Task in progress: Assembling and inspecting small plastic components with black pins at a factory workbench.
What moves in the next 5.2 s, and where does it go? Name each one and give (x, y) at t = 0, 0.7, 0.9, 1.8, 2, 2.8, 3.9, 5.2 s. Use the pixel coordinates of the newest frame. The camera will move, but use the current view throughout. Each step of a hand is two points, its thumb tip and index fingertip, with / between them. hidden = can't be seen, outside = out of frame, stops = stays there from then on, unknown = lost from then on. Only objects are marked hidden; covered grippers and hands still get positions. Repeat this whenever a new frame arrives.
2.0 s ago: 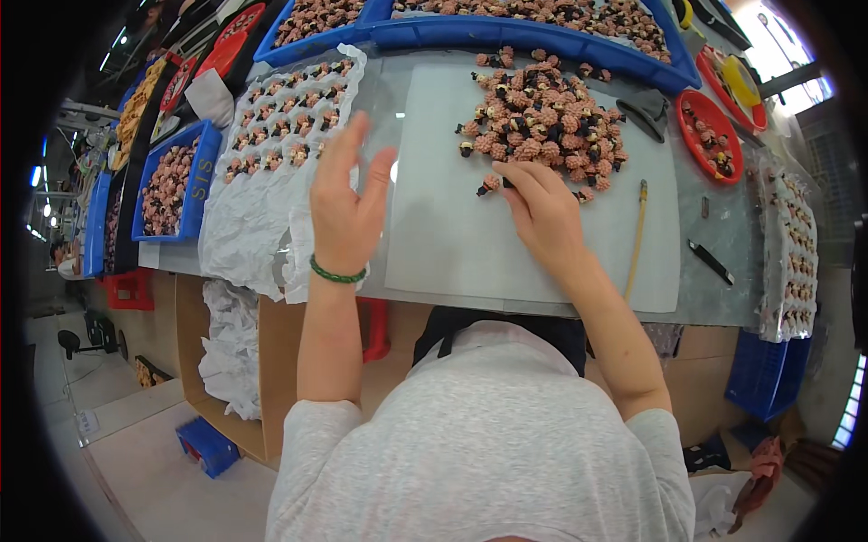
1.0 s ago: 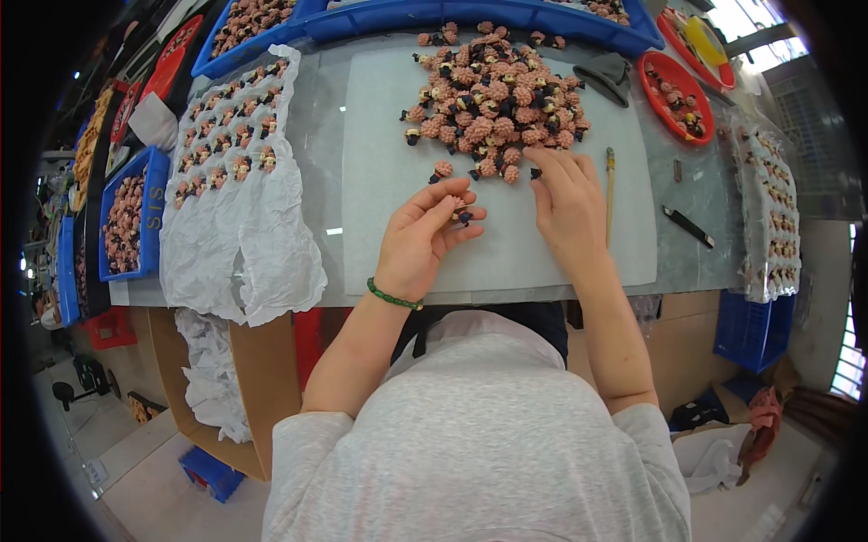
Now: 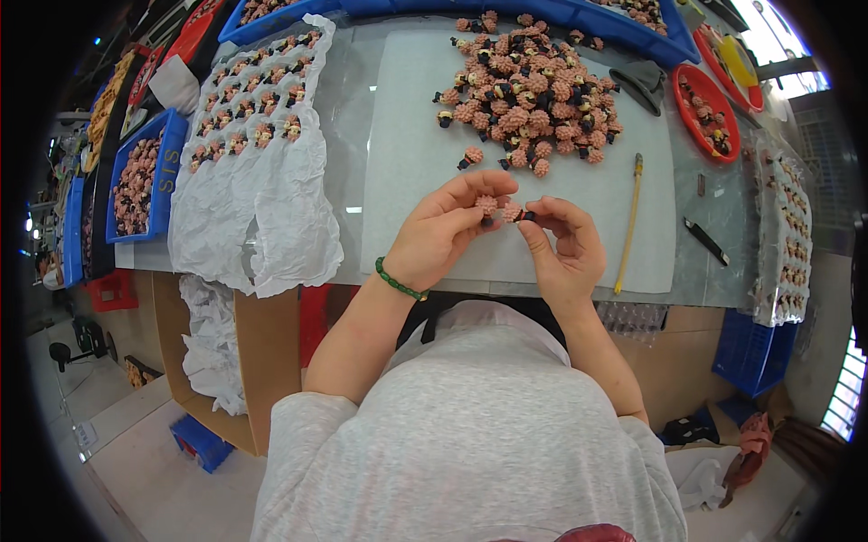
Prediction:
pink and black figurine: (487, 209) (392, 188) (175, 175) (189, 192) stops
pink and black figurine: (514, 213) (404, 178) (182, 166) (194, 186) stops
pink and black figurine: (471, 157) (471, 157) (471, 157) (478, 162) (480, 164) (480, 202) (464, 222) (403, 189)
pink and black figurine: hidden hidden hidden hidden hidden (514, 161) (489, 194) (414, 180)
left hand: (493, 204)/(508, 181) (406, 196)/(402, 148) (184, 162)/(167, 153) (268, 142)/(260, 117) (440, 187)/(443, 172) (470, 192)/(483, 175) (464, 172)/(486, 193) (411, 195)/(405, 155)
right hand: (524, 227)/(541, 201) (528, 199)/(498, 196) (515, 203)/(495, 202) (481, 171)/(462, 152) (483, 179)/(482, 153) (492, 218)/(498, 192) (494, 212)/(496, 186) (510, 200)/(491, 200)

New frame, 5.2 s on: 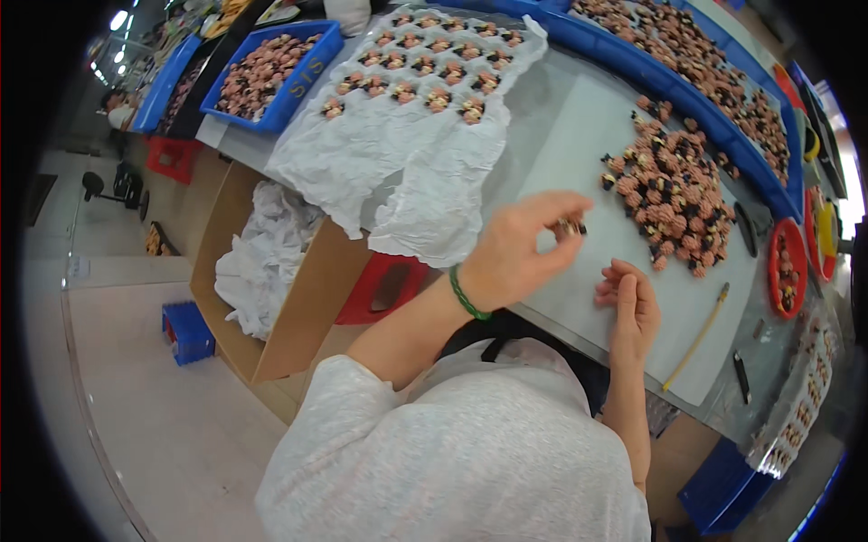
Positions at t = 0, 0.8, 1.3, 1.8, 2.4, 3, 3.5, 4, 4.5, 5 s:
long yellow stick tool: (698, 336) (698, 336) (698, 336) (698, 336) (698, 336) (698, 336) (701, 331) (720, 282) (706, 334) (718, 330)
pink and black figurine: (564, 228) (418, 146) (349, 117) stops
pink and black figurine: (576, 225) (425, 142) (357, 115) stops
pink and black figurine: (659, 262) (659, 262) (645, 269) (618, 273) (608, 261) (610, 259) (626, 273) (621, 278) (619, 272) (614, 269)
pink and black figurine: hidden hidden hidden (671, 245) (670, 248) (660, 265) stops
left hand: (567, 235)/(577, 199) (372, 115)/(345, 94) (600, 264)/(612, 249) (609, 255)/(621, 251) (603, 247)/(614, 238) (605, 251)/(623, 241) (620, 267)/(630, 255) (614, 272)/(625, 261) (613, 266)/(627, 259) (608, 251)/(625, 252)
right hand: (628, 276)/(610, 267) (611, 274)/(612, 262) (636, 278)/(645, 261) (616, 291)/(641, 269) (654, 255)/(673, 243) (693, 294)/(717, 276) (719, 311)/(726, 287) (679, 269)/(665, 268) (716, 301)/(720, 290) (672, 269)/(679, 248)

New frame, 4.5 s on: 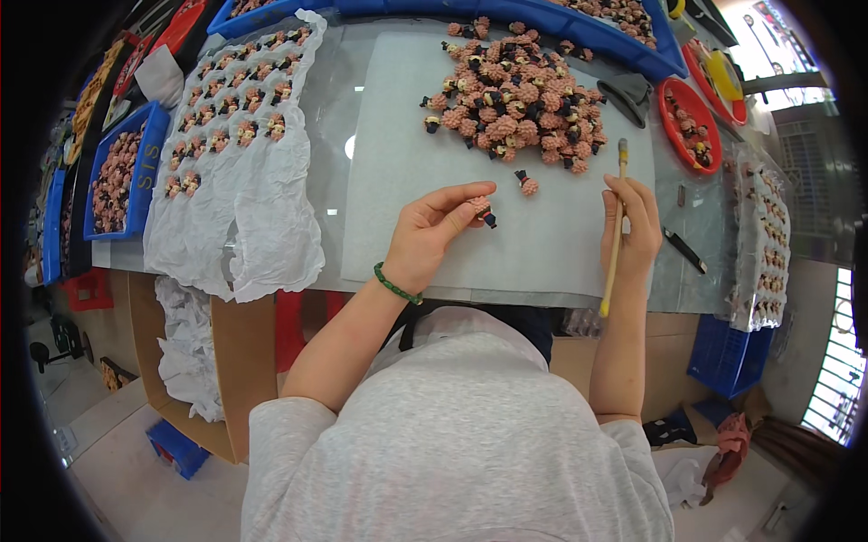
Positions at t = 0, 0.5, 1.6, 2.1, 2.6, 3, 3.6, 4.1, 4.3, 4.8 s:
long yellow stick tool: (616, 230) (633, 221) stops
pink and black figurine: (483, 209) (476, 208) (480, 206) (468, 242) (361, 212) (287, 195) (208, 180) stops
pink and black figurine: (528, 184) (528, 184) (503, 227) (477, 236) (361, 204) (287, 187) (214, 174) stops
left hand: (474, 206)/(489, 191) (463, 194)/(485, 186) (481, 206)/(496, 185) (478, 242)/(482, 202) (217, 169)/(208, 155) (231, 176)/(200, 163) (488, 235)/(442, 156) (475, 232)/(449, 160) (487, 239)/(449, 158) (497, 220)/(461, 139)
right hand: (613, 192)/(612, 179) (548, 180)/(545, 155) (508, 237)/(517, 215) (502, 223)/(497, 220) (481, 226)/(477, 223) (479, 194)/(478, 186) (492, 119)/(506, 80) (478, 215)/(481, 173) (527, 216)/(537, 179) (572, 230)/(581, 199)

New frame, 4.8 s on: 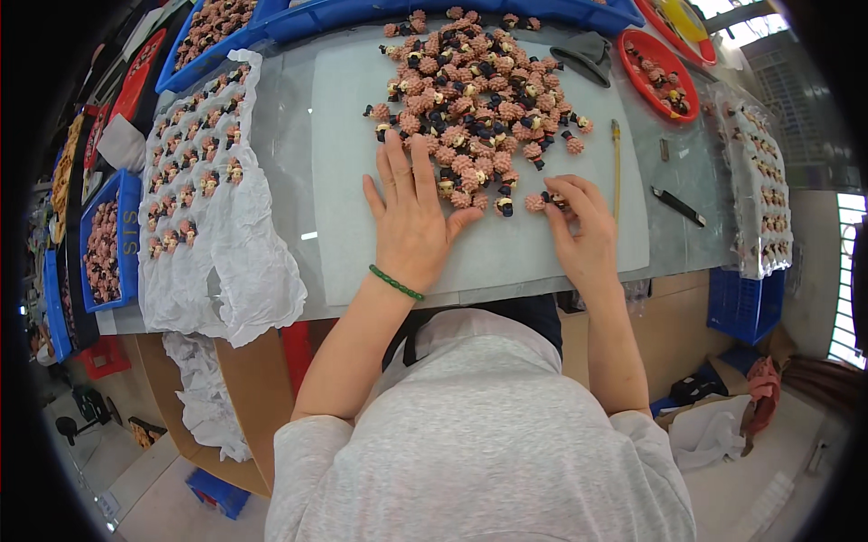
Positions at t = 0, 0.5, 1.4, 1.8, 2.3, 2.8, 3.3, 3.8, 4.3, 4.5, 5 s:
pink and black figurine: (540, 202) (515, 203) (385, 211) (383, 249) (392, 237) (402, 224) (417, 244) (200, 226) stops
pink and black figurine: (420, 225) (420, 225) (420, 225) (428, 224) (437, 227) (441, 226) (429, 239) (207, 219) stops
pink and black figurine: hidden hidden hidden (529, 200) (529, 200) (529, 200) (529, 200) (529, 200) (529, 200) (529, 200) (493, 218)
left hand: (472, 214)/(414, 141) (441, 238)/(396, 181) (378, 210)/(389, 184) (380, 210)/(404, 202) (427, 225)/(438, 206) (417, 225)/(425, 197) (430, 251)/(429, 212) (218, 218)/(200, 199) (231, 203)/(192, 191) (246, 199)/(223, 171) (479, 228)/(478, 204)
right hand: (552, 209)/(554, 175) (517, 221)/(541, 174) (453, 238)/(463, 205) (435, 241)/(433, 215) (451, 248)/(455, 215) (458, 242)/(470, 202) (445, 230)/(437, 226) (440, 239)/(427, 243) (483, 228)/(480, 213) (547, 207)/(546, 186) (498, 240)/(505, 206)

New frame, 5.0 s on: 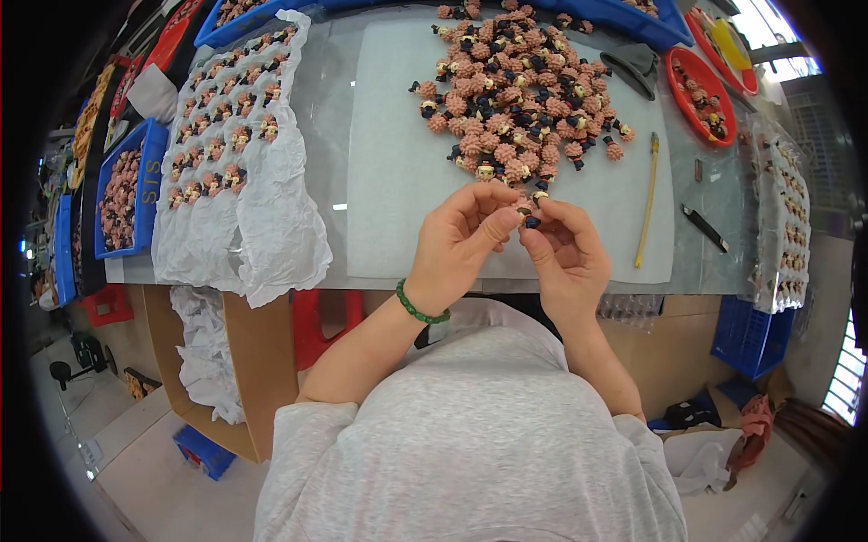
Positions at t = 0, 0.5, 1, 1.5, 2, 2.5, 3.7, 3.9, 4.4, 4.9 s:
long yellow stick tool: (648, 199) (648, 199) (648, 199) (663, 183) (627, 237) (615, 164) (633, 211) (637, 203) stops
pink and black figurine: (526, 211) (497, 210) (494, 222) (480, 189) (485, 196) (493, 204) (470, 196) (479, 200) (476, 219) (473, 210)
pink and black figurine: hidden hidden hidden (537, 200) (537, 200) (537, 200) (537, 200) (537, 200) (515, 222) (514, 221)
left hand: (515, 218)/(515, 195) (486, 199)/(498, 187) (484, 202)/(489, 208) (466, 188)/(480, 170) (466, 193)/(481, 176) (479, 204)/(492, 187) (454, 191)/(474, 174) (462, 186)/(486, 174) (503, 209)/(512, 212) (485, 210)/(493, 185)
right hand: (531, 233)/(543, 201) (523, 234)/(538, 203) (498, 242)/(505, 219) (668, 187)/(672, 162) (623, 177)/(620, 134) (549, 167)/(527, 178) (650, 178)/(639, 161) (620, 179)/(624, 155) (520, 237)/(527, 216) (526, 233)/(542, 200)

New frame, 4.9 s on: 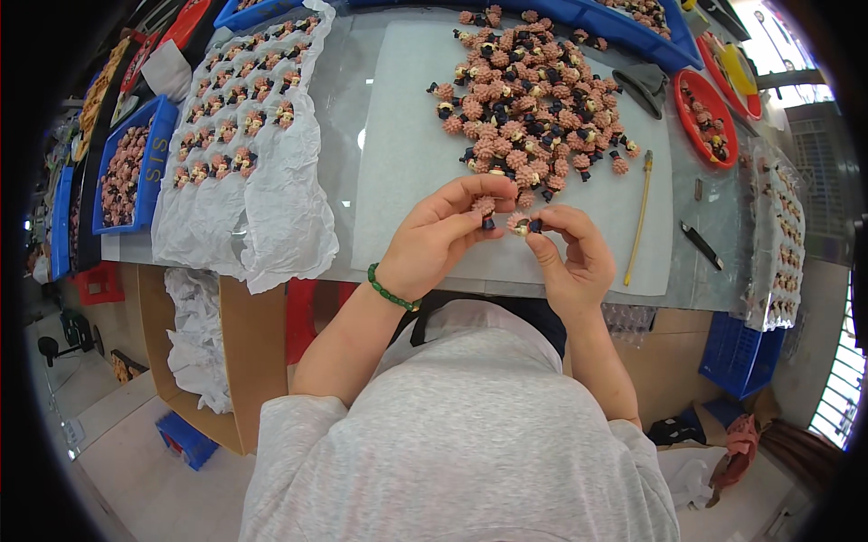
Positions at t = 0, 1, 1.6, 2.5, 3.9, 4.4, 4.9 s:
pink and black figurine: (484, 210) (263, 157) (265, 159) stops
pink and black figurine: (522, 224) (269, 153) stops
pink and black figurine: hidden hidden (525, 200) (485, 208) (460, 204) (464, 194) (466, 225)
pink and black figurine: hidden hidden hidden hidden (498, 206) (502, 227) (475, 220)
left hand: (495, 211)/(504, 187) (284, 156)/(261, 130) (304, 146)/(272, 120) (473, 188)/(480, 177) (487, 202)/(494, 188) (474, 198)/(481, 170) (469, 236)/(474, 190)
right hand: (532, 236)/(549, 206) (493, 228)/(479, 223) (486, 236)/(476, 228) (477, 212)/(481, 174) (499, 226)/(520, 183) (506, 225)/(519, 198) (504, 211)/(491, 208)

